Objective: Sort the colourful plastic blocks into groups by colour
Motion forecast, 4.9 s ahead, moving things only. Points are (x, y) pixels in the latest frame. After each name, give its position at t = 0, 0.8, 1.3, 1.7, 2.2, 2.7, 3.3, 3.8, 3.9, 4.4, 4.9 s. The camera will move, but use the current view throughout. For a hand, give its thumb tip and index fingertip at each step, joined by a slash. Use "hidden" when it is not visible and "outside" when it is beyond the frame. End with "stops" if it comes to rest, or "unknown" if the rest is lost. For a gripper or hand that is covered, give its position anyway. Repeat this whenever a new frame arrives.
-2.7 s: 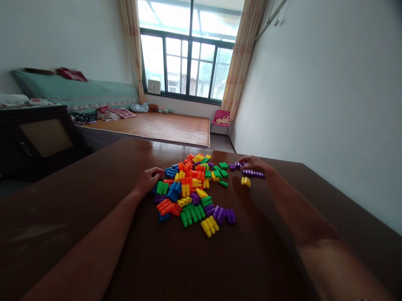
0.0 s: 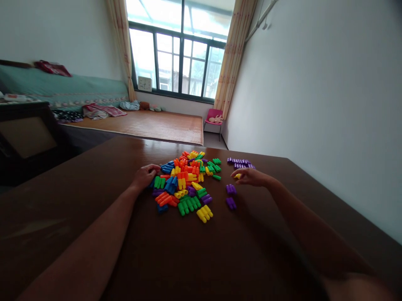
purple plastic block: (231, 189) (231, 158) (229, 159) (229, 159) hidden hidden hidden hidden hidden hidden hidden
purple two-peg block: (231, 203) (231, 203) (231, 203) (231, 203) (231, 203) (231, 203) (217, 189) hidden hidden hidden hidden
purple plastic block: (192, 191) (192, 191) (192, 191) (192, 191) (228, 168) stops
right hand: (236, 185)/(233, 180) (231, 160)/(229, 157) (227, 158)/(225, 155) (192, 202)/(188, 194) (231, 168)/(226, 167) (232, 167)/(229, 167) (218, 196)/(215, 188) (192, 193)/(187, 186) (198, 194)/(194, 192) (199, 173)/(194, 173) (176, 179)/(178, 182)

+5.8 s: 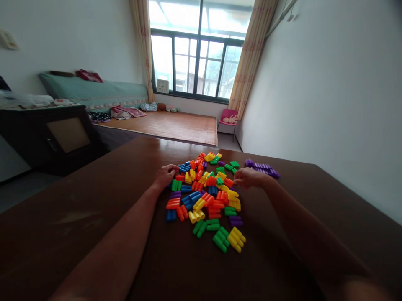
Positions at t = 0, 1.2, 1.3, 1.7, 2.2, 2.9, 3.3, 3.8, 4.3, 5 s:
purple two-peg block: hidden (239, 184) (235, 184) (233, 185) (230, 184) (233, 189) stops
yellow plastic block: hidden (223, 175) (223, 175) (223, 175) (223, 175) (223, 175) (223, 175) (223, 175) (221, 177) (269, 180)
right hand: (232, 185)/(236, 185) (241, 189)/(234, 185) (236, 190)/(233, 187) (234, 190)/(228, 187) (229, 188)/(227, 185) (236, 181)/(235, 182) (260, 183)/(258, 177) (241, 180)/(238, 179) (223, 178)/(220, 173) (269, 184)/(265, 179)

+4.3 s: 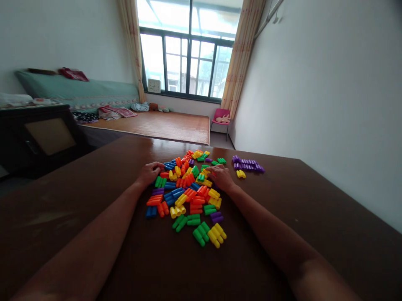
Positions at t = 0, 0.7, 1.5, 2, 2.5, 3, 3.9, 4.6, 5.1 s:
purple two-peg block: (217, 184) (217, 184) (217, 184) (237, 161) (236, 165) (237, 166) (237, 166) hidden hidden
yellow plastic block: (205, 173) (253, 175) (249, 175) stops
yellow three-peg block: (214, 194) (214, 194) (214, 194) (214, 194) (214, 194) (214, 194) (214, 194) (234, 172) (240, 172)
right hand: (208, 174)/(206, 170) (254, 179)/(250, 174) (225, 183)/(221, 177) (235, 168)/(233, 163) (239, 163)/(239, 162) (225, 175)/(224, 170) (214, 196)/(213, 189) (233, 176)/(230, 170) (243, 174)/(238, 169)

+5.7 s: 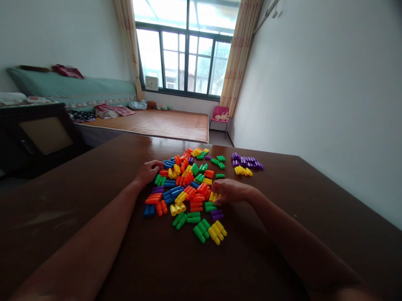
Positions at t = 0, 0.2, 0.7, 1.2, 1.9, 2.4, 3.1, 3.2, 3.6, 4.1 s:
yellow three-peg block: (214, 197) (219, 190) (251, 165) (256, 173) (257, 173) (257, 173) (257, 173) (257, 173) hidden hidden
yellow plastic block: hidden hidden hidden hidden hidden (188, 172) (213, 173) (216, 174) (226, 165) (256, 169)
green two-peg block: (210, 206) (224, 202) stops
right hand: (217, 204)/(215, 194) (224, 196)/(216, 189) (254, 170)/(248, 162) (262, 176)/(255, 169) (200, 198)/(197, 193) (195, 172)/(186, 169) (211, 176)/(212, 172) (213, 179)/(214, 173) (227, 164)/(228, 161) (257, 167)/(258, 167)

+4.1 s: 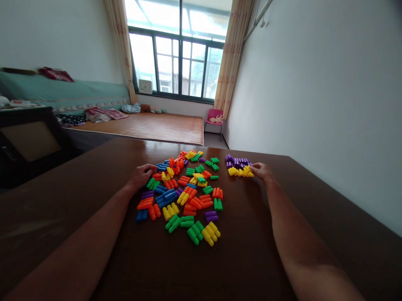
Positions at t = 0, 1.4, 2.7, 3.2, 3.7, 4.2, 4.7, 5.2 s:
yellow plastic block: (198, 176) (198, 176) (203, 176) (201, 180) (238, 157) (249, 171) stops
right hand: (249, 168)/(250, 167) (242, 173)/(238, 166) (208, 177)/(205, 174) (199, 183)/(200, 176) (234, 157)/(236, 155) (250, 167)/(250, 168) (243, 163)/(242, 162) (213, 189)/(214, 184)

